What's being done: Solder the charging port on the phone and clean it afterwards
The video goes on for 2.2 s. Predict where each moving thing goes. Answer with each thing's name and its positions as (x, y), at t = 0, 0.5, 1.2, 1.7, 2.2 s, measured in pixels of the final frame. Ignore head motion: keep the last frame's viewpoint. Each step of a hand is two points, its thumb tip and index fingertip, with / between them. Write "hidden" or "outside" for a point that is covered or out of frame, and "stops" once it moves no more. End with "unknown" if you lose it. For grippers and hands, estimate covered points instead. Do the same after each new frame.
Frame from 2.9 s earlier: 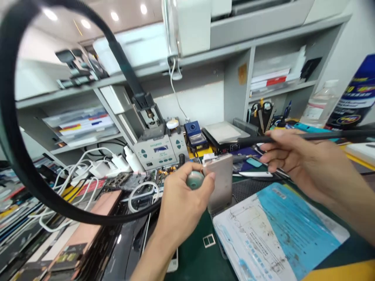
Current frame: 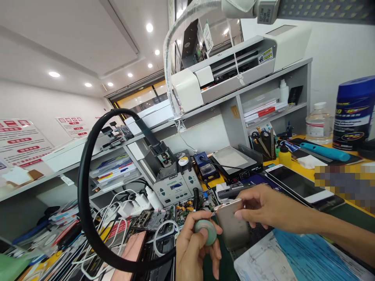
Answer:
green desoldering wick spool: (205, 232) (213, 231) (212, 227) (220, 231) (228, 235)
left hand: (210, 223)/(212, 216) (216, 219)/(210, 210) (214, 220)/(216, 223) unknown

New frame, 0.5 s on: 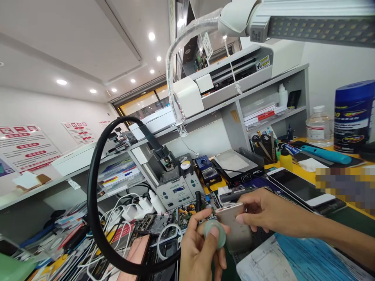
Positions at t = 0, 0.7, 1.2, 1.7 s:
green desoldering wick spool: (214, 233) (214, 230) (222, 233) (230, 237)
left hand: (218, 222)/(212, 214) (215, 223)/(217, 226) unknown

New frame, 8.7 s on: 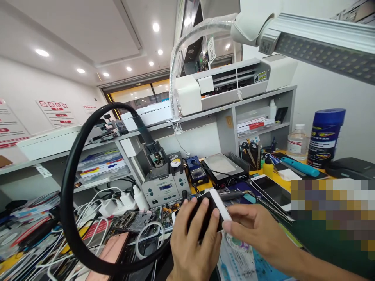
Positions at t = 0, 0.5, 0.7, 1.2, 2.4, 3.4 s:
rose-gold smartphone with white front: (209, 215) (210, 228) (212, 230) (215, 234) (213, 229) (213, 227)
green desoldering wick spool: (233, 243) (237, 253) (237, 242) (242, 244) (254, 241) (254, 230)
left hand: (214, 223)/(217, 212) (210, 228)/(207, 216) (209, 227)/(209, 219) (211, 228)/(210, 225) (209, 225)/(205, 204) (208, 228)/(207, 203)
right hand: (220, 226)/(210, 216) (229, 232)/(218, 222) (230, 228)/(220, 226) (232, 227)/(222, 230) (234, 220)/(239, 228) (227, 215)/(234, 220)

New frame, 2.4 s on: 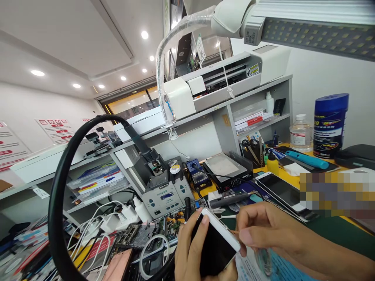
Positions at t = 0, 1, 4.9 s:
green desoldering wick spool: (264, 261) (263, 245) (270, 233)
right hand: (238, 236)/(246, 243) (231, 228)/(239, 233) (237, 232)/(241, 243)

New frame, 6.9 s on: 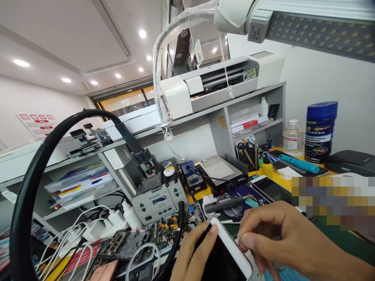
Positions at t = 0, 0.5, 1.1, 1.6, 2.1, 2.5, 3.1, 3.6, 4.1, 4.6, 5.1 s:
rose-gold smartphone with white front: hidden (224, 260) (223, 269) (223, 271) (224, 268) (221, 266) (220, 265) (222, 266) (213, 263) (216, 269) (218, 266)
green desoldering wick spool: (276, 256) outside outside outside outside outside outside outside (275, 273) (250, 245) (251, 259)
right hand: (237, 245)/(243, 253) (243, 257)/(246, 277) (240, 270)/outside (237, 263)/(243, 280) (238, 260)/(245, 276) (236, 257)/(243, 274) (234, 254)/(243, 271) (236, 260)/(244, 276) (231, 255)/(240, 259) (231, 254)/(236, 263) unknown

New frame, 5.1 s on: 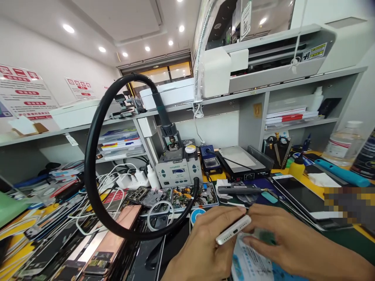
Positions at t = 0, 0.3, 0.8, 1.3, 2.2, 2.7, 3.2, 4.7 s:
rose-gold smartphone with white front: (233, 230) (240, 235) (239, 241) (240, 236) (231, 235) (230, 231) (232, 235) (234, 234)
green desoldering wick spool: (268, 235) (271, 241) (271, 240) (273, 236) (267, 245) (267, 241) (268, 242) hidden
left hand: (236, 233)/(249, 211) (236, 241)/(259, 217) (237, 242)/(263, 241) (235, 239)/(263, 236) (231, 240)/(255, 242) (228, 236)/(253, 244) (228, 238)/(253, 243) (230, 239)/(261, 238)

